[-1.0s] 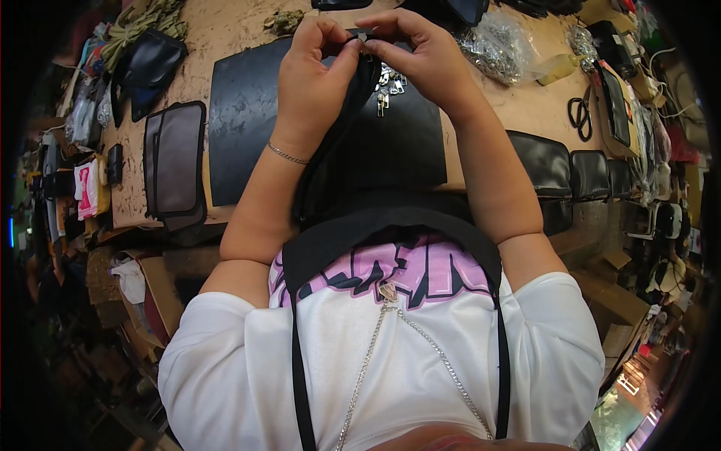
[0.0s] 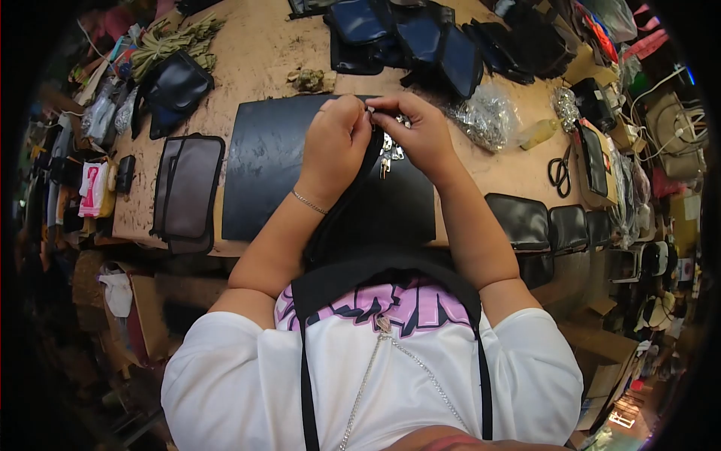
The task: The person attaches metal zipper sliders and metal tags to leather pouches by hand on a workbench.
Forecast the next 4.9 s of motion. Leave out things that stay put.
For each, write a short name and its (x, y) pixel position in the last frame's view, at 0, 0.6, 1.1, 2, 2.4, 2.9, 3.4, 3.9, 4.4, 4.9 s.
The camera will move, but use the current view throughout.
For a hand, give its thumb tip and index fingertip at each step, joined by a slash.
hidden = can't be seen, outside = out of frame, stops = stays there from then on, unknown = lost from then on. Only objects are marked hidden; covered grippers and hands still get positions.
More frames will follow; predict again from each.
small metal zipper slider: (371, 110) (366, 114) (363, 114) (373, 117) (371, 115) hidden hidden hidden hidden (379, 129)
left hand: (365, 118)/(360, 118) (362, 123)/(352, 127) (361, 121)/(346, 128) (364, 115)/(359, 101) (362, 116)/(353, 111) (370, 116)/(369, 112) (361, 112)/(361, 111) (358, 104)/(361, 104) (358, 106)/(360, 108) (362, 107)/(358, 120)
right hand: (375, 120)/(372, 104) (376, 121)/(372, 108) (379, 122)/(371, 111) (379, 118)/(385, 105) (378, 121)/(376, 111) (365, 124)/(374, 109) (361, 124)/(358, 113) (352, 137)/(359, 131) (359, 130)/(377, 116) (375, 136)/(380, 120)

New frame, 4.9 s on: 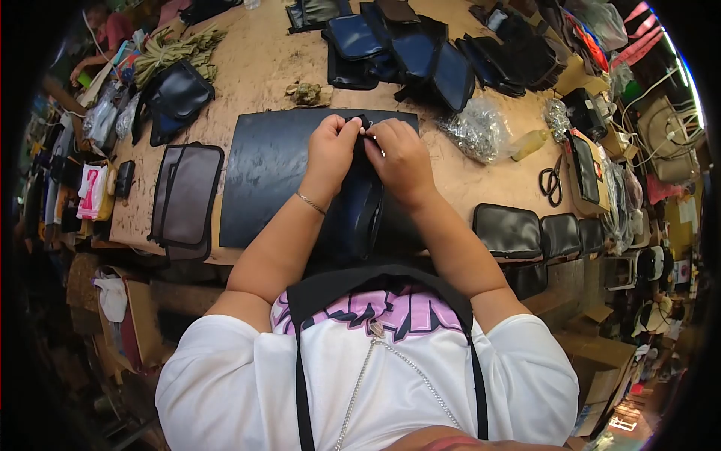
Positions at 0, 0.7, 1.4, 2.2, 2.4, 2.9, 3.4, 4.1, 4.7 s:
dark leather pouch with zipper tape: (354, 205) (350, 214) (336, 230) (328, 238) (329, 239) (333, 242) (329, 243) (330, 239) (345, 236)
black-handled scissors: (552, 180) (552, 180) (554, 174) (558, 188) (582, 187) (435, 212) (429, 218) (449, 169) (461, 161)
long black leather pouch: (585, 170) (585, 170) (585, 170) (585, 170) (585, 170) (585, 170) (585, 170) (585, 170) (577, 189)
left hand: (357, 120)/(353, 133) (345, 119)/(339, 132) (376, 171)/(379, 179) (376, 177)/(378, 181) (378, 176)/(379, 179) (384, 182)/(384, 188) (381, 180)/(382, 187) (372, 217)/(375, 197) (383, 219)/(386, 207)
right hand: (370, 148)/(374, 133) (368, 177)/(368, 169) (547, 175)/(558, 189) (561, 177)/(557, 185) (573, 183)/(572, 178) (436, 240)/(430, 224) (428, 245)/(427, 229) (449, 177)/(466, 174) (582, 205)/(599, 213)

